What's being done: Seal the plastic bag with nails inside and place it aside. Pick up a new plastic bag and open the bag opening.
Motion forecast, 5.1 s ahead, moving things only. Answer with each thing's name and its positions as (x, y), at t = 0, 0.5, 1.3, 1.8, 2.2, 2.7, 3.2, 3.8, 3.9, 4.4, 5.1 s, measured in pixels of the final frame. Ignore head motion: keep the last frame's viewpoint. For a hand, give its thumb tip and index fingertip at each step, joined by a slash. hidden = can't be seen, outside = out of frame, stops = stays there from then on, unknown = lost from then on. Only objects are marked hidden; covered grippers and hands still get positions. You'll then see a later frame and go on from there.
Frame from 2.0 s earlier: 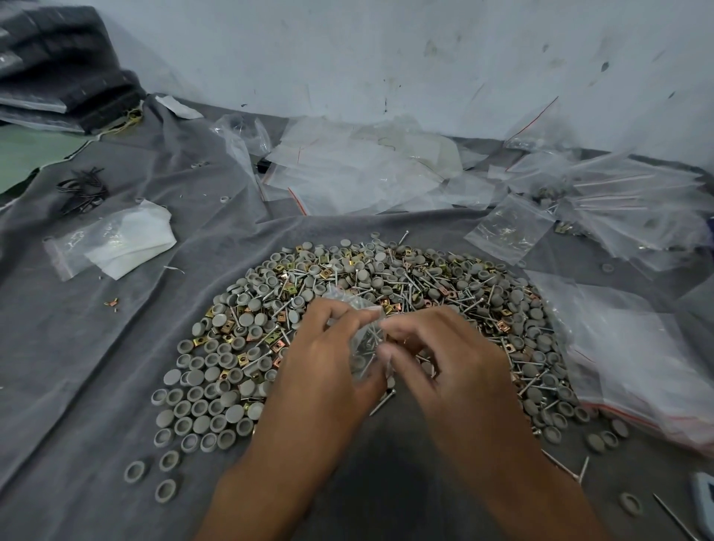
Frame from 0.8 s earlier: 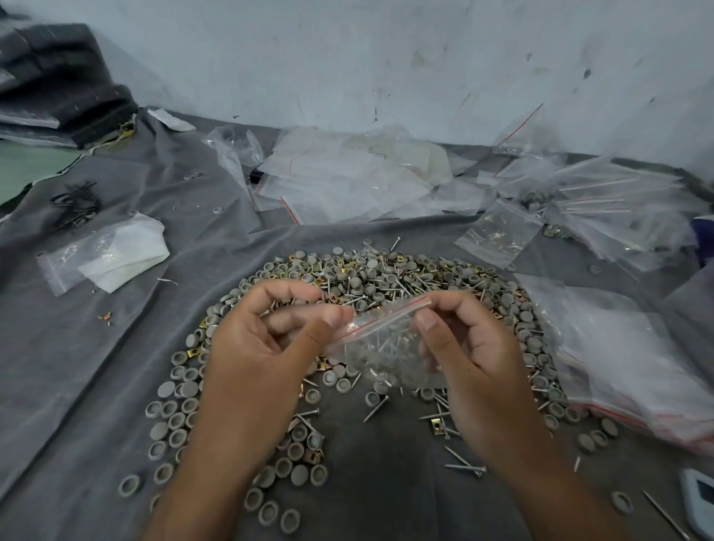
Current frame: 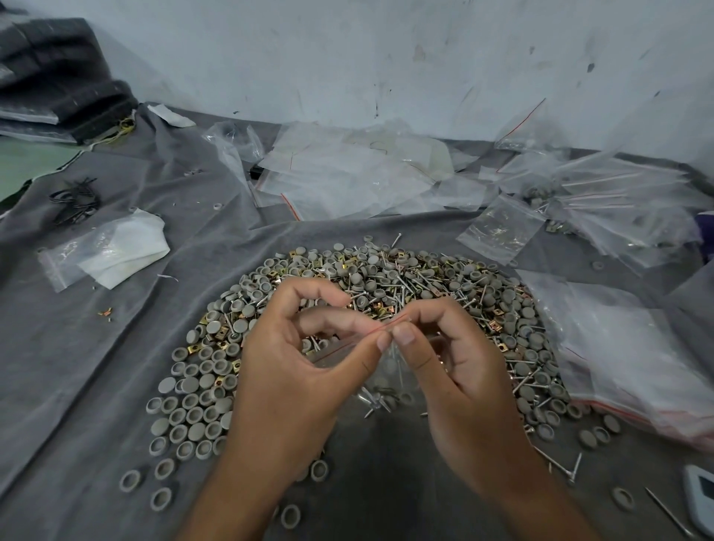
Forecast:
clear zip bag with red seal: (385, 370) (416, 347) (410, 343) (600, 42) hidden hidden hidden hidden hidden hidden hidden
clear zip bag with red seal: hidden hidden hidden hidden hidden hidden hidden (448, 424) (425, 412) (390, 352) (378, 329)
left hand: (393, 332)/(350, 292) (373, 325)/(324, 302) (385, 345)/(332, 302) (367, 323)/(327, 266) (354, 316)/(320, 261) (357, 322)/(329, 271) (354, 325)/(332, 273) (435, 439)/(430, 376) (405, 399)/(391, 359) (452, 383)/(391, 362) (357, 333)/(352, 336)
right hand: (402, 326)/(388, 332) (458, 300)/(440, 298) (416, 308)/(431, 279) (607, 15)/(624, 4) (613, 176)/(616, 172) (624, 406)/(606, 335) (709, 420)/(645, 397) (458, 422)/(424, 351) (470, 405)/(439, 339) (400, 365)/(423, 334) (402, 357)/(422, 342)

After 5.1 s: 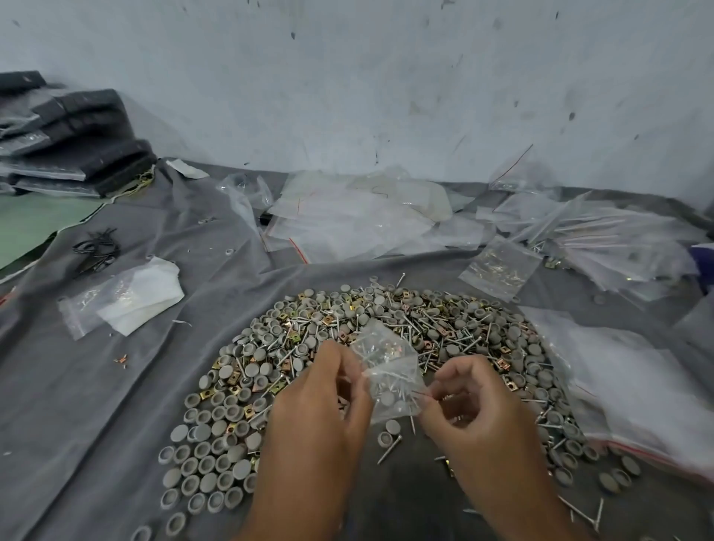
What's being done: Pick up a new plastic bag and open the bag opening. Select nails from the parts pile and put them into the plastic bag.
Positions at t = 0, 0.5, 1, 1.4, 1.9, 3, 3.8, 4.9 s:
clear zip bag with red seal: (388, 371) (352, 337) (318, 339) (350, 376) (377, 408) (388, 407) (376, 402) (386, 420)
round gray cap: hidden hidden hidden (408, 322) (381, 383) hidden hidden hidden
left hand: (369, 376)/(365, 379) (342, 371)/(342, 336) (296, 384)/(331, 344) (375, 391)/(367, 362) (406, 421)/(405, 388) (416, 417)/(405, 388) (404, 409)/(390, 372) (412, 436)/(409, 401)
right hand: (413, 399)/(432, 383) (406, 337)/(402, 344) (372, 338)/(364, 328) (404, 327)/(401, 315) (377, 392)/(381, 371) (414, 329)/(410, 324) (367, 328)/(369, 325) (377, 418)/(387, 414)

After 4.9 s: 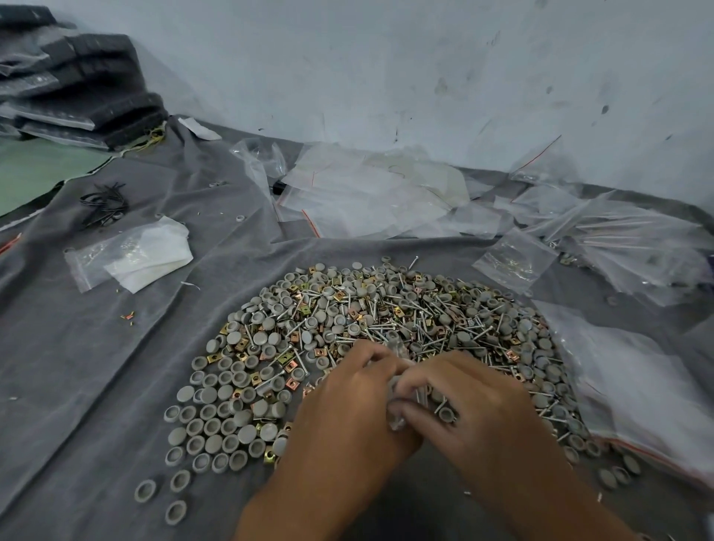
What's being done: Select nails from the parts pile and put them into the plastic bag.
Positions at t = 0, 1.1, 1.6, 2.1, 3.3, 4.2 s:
clear zip bag with red seal: (398, 399) (403, 396) (390, 375) (407, 389) stops
left hand: (424, 417)/(423, 382) (435, 410)/(423, 384) (423, 395)/(415, 341) (435, 411)/(430, 363) stops
right hand: (393, 396)/(403, 394) (421, 378)/(416, 363) (460, 457)/(454, 428) (456, 430)/(455, 415) (465, 422)/(472, 414) (452, 380)/(451, 372)

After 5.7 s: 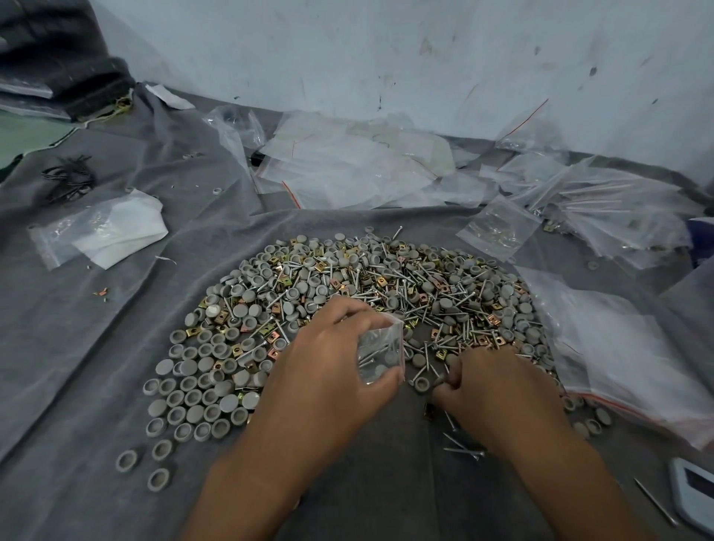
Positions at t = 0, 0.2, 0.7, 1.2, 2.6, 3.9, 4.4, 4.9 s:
clear zip bag with red seal: (380, 350) (381, 350) (382, 351) (382, 354) (261, 270) (352, 339) hidden hidden
left hand: (408, 368)/(401, 322) (408, 368)/(401, 322) (409, 369)/(401, 325) (407, 374)/(408, 332) (285, 266)/(271, 226) (366, 343)/(378, 310) unknown
right hand: (437, 376)/(452, 384) (449, 346)/(457, 358) (457, 332)/(460, 335) (385, 371)/(388, 356) (285, 360)/(287, 345) (356, 346)/(356, 328) unknown

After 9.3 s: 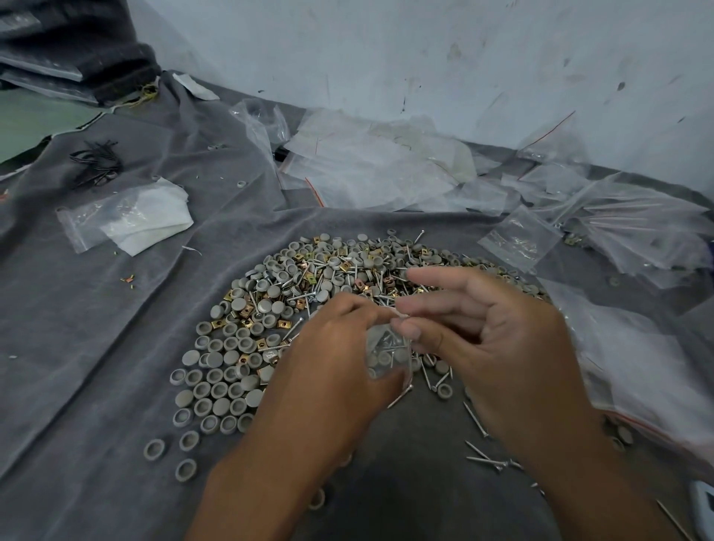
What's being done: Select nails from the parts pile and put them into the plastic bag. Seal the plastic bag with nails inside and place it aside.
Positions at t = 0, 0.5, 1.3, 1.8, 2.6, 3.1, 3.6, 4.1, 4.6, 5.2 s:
clear zip bag with red seal: (388, 349) (385, 348) (423, 343) (415, 325) (399, 349) (406, 340) (413, 331) (415, 328) (414, 339) (421, 341)
left hand: (413, 365)/(409, 320) (417, 366)/(405, 314) (462, 362)/(436, 307) (407, 306)/(371, 255) (421, 314)/(382, 269) (421, 313)/(375, 278) (409, 304)/(363, 284) (415, 306)/(365, 276) (408, 311)/(353, 300) (410, 311)/(359, 292)
right hand: (398, 326)/(408, 272) (398, 343)/(392, 289) (469, 284)/(459, 292) (470, 281)/(447, 276) (416, 304)/(405, 311) (443, 296)/(420, 301) (455, 290)/(432, 294) (437, 297)/(422, 293) (428, 312)/(448, 278) (444, 319)/(470, 278)

